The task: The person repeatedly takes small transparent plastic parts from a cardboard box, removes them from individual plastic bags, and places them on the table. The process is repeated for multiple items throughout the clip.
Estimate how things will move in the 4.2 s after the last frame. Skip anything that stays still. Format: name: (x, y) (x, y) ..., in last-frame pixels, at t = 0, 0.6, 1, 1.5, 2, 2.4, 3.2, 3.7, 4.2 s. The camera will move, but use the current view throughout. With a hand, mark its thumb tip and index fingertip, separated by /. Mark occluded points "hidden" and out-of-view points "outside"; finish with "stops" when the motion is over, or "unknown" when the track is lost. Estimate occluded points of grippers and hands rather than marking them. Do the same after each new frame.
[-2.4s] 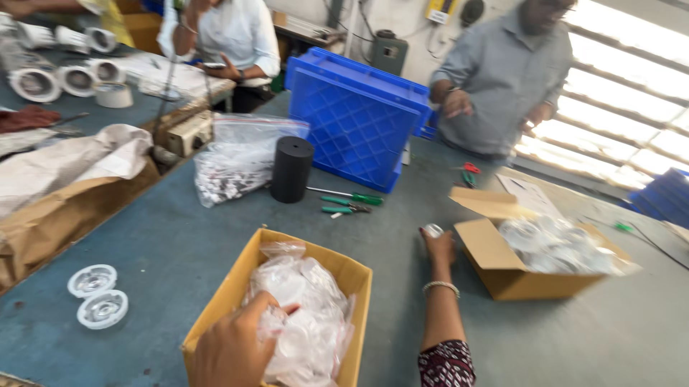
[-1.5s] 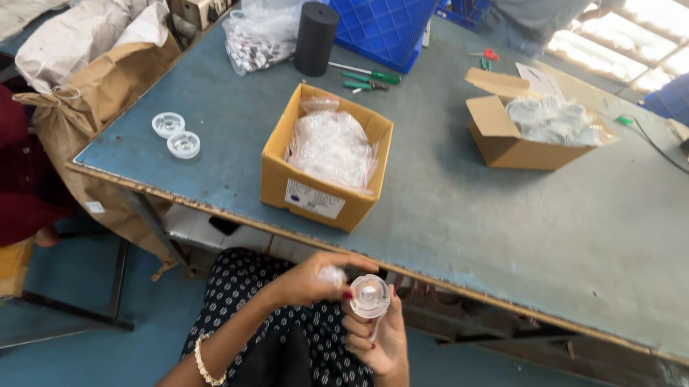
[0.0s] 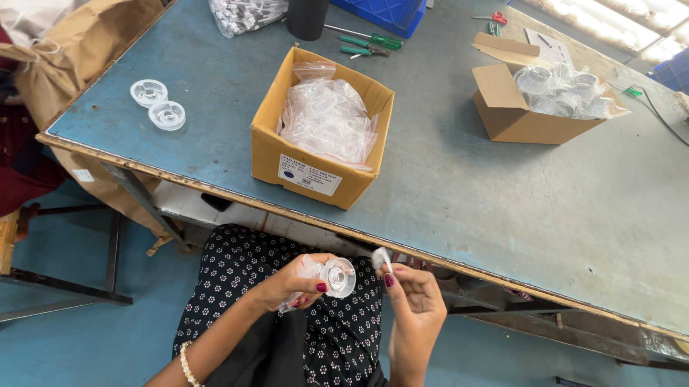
clear round lens with white ring: (338, 277) (345, 274) (349, 274) (347, 272) (349, 268) (343, 263) (344, 248) (342, 240) (341, 240)
bunch of crumpled clear plastic bags: (304, 275) (312, 277) (318, 275) (317, 278) (325, 278) (326, 269) (311, 263) stops
left hand: (327, 289)/(345, 274) (341, 297)/(348, 267) (350, 298)/(347, 260) (352, 296)/(342, 254) (349, 291)/(337, 254) (352, 281)/(326, 254) (330, 248)/(337, 257) (330, 247)/(339, 238) (339, 258)/(341, 258)
right hand: (388, 281)/(392, 273) (345, 298)/(350, 289) (354, 295)/(359, 276) (356, 295)/(357, 279) (349, 294)/(359, 276) (342, 283)/(355, 269) (337, 271)/(341, 260) (347, 259)/(343, 246) (353, 260)/(352, 246)

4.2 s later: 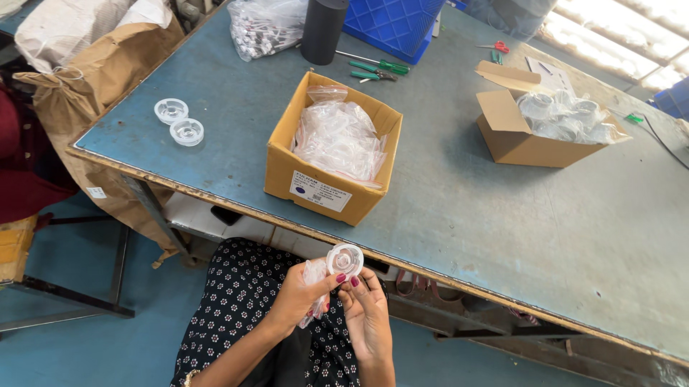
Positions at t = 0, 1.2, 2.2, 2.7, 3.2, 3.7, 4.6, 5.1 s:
clear round lens with white ring: (344, 260) (341, 290) (328, 315) (328, 319) (324, 313) (332, 302) (340, 278) (342, 273)
bunch of crumpled clear plastic bags: (314, 284) (304, 281) (302, 296) (300, 298) (302, 294) (299, 295) (304, 289) (307, 284)
left hand: (341, 278)/(344, 278) (330, 274)/(334, 279) (326, 295)/(327, 300) (323, 306)/(322, 309) (328, 293)/(320, 302) (323, 290)/(317, 302) (331, 290)/(330, 294) (334, 287)/(329, 287)
right hand: (356, 280)/(355, 267) (358, 290)/(351, 280) (343, 308)/(339, 300) (341, 314)/(338, 305) (340, 310)/(335, 299) (350, 303)/(342, 295) (345, 296)/(342, 286) (348, 288)/(345, 279)

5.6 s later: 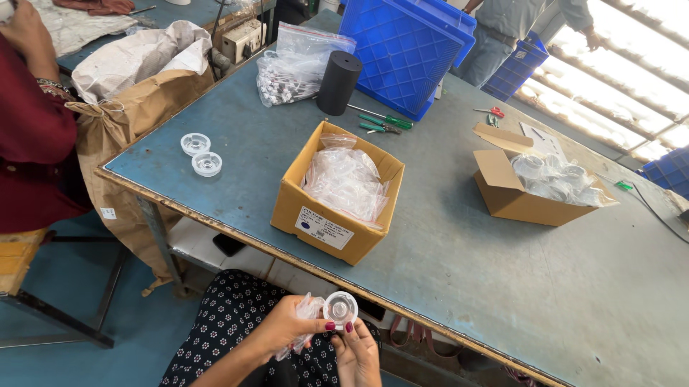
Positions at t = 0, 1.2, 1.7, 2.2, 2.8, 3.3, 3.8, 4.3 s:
clear round lens with white ring: (340, 310) (331, 313) (327, 318) (329, 318) (223, 204) (179, 159) stops
bunch of crumpled clear plastic bags: (305, 318) (298, 313) (292, 316) (291, 318) (193, 223) (154, 171) (160, 242) (209, 294)
left hand: (329, 323)/(326, 323) (320, 315)/(324, 309) (316, 320)/(315, 319) (316, 322)/(317, 317) (215, 205)/(210, 199) (180, 154)/(177, 163) (180, 213)/(186, 224) (212, 244)/(219, 283)
right hand: (350, 324)/(344, 311) (344, 323)/(334, 311) (342, 324)/(333, 313) (338, 332)/(335, 317) (344, 318)/(341, 297) (339, 315)/(335, 299) (390, 182)/(403, 172) (421, 161)/(417, 162)

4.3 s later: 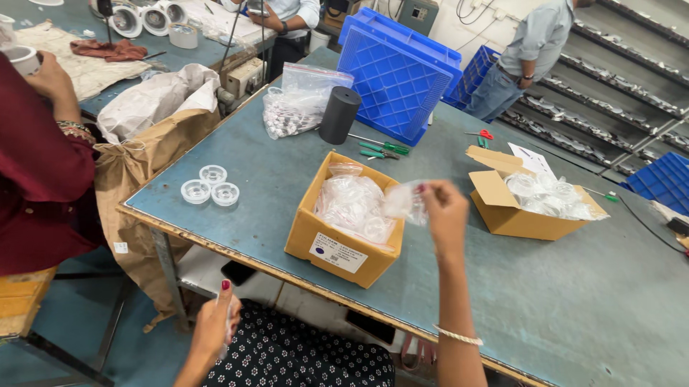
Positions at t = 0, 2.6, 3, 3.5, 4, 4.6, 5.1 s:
clear round lens with white ring: (403, 201) hidden (353, 373) outside outside (359, 377) (350, 381)
bunch of crumpled clear plastic bags: (227, 320) hidden (337, 362) (340, 384) outside (340, 368) outside
small clear zip bag: (407, 202) hidden (352, 360) (362, 385) outside (360, 377) (353, 383)
left hand: (229, 271)/(236, 310) (355, 323)/(346, 324) (363, 361)/(354, 365) outside outside (358, 364)/(352, 371) outside
right hand: (423, 183)/(419, 184) (397, 308)/(398, 307) (359, 363)/(355, 356) (368, 371)/(363, 376) (364, 380)/outside (370, 376)/(377, 382) outside/(355, 365)

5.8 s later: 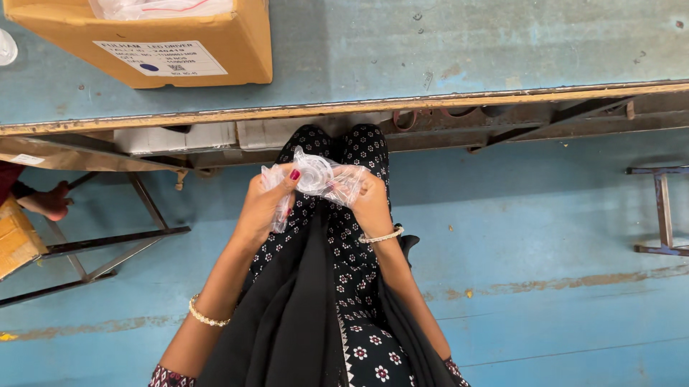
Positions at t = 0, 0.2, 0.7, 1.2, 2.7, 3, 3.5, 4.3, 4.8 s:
clear round lens with white ring: (312, 174) (310, 180) (307, 187) (317, 189) (318, 179) (324, 183) (328, 173) stops
bunch of crumpled clear plastic bags: (277, 193) (275, 193) (273, 183) (267, 192) (293, 220) (296, 223) (303, 218) (303, 204) (300, 205)
small clear zip bag: (340, 184) (340, 188) (328, 194) (308, 191) hidden hidden hidden hidden hidden
left hand: (300, 166)/(312, 164) (297, 157)/(302, 175) (293, 151)/(297, 160) (299, 176)/(302, 172) (304, 176)/(338, 164) (311, 177)/(333, 175) (320, 182)/(344, 166) (326, 189)/(330, 159) (324, 190)/(329, 159)
right hand: (324, 175)/(325, 162) (326, 181)/(321, 168) (312, 193)/(309, 183) (327, 191)/(319, 185) (338, 199)/(333, 187) (370, 178)/(366, 171) (334, 196)/(335, 186) stops

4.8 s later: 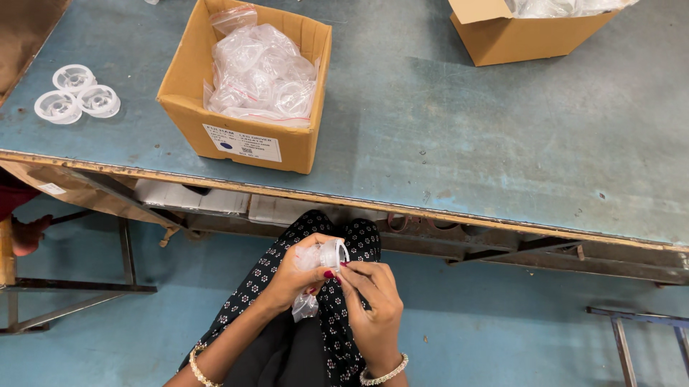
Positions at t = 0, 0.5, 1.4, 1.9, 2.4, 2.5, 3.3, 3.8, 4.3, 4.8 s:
clear round lens with white ring: (335, 255) (340, 252) (358, 242) (336, 244) (352, 272) (356, 274) (356, 273) (339, 285) stops
bunch of crumpled clear plastic bags: (306, 281) (313, 278) (333, 265) (305, 248) (314, 275) (310, 286) (308, 289) (308, 270) stops
left hand: (332, 270)/(338, 245) (344, 267)/(345, 248) (355, 251)/(352, 251) (351, 244)/(347, 253) (339, 269)/(331, 278) (340, 273)/(335, 279) (339, 278)/(343, 273) (330, 273)/(335, 272) (331, 279)/(336, 269) (337, 278)/(340, 271)
right hand: (340, 278)/(342, 268) (351, 276)/(351, 265) (352, 260)/(360, 252) (330, 255)/(331, 248) (362, 264)/(362, 247) (365, 265)/(367, 252) (373, 263)/(369, 259) (353, 275)/(354, 273) (351, 275)/(352, 271) (356, 272)/(358, 267)

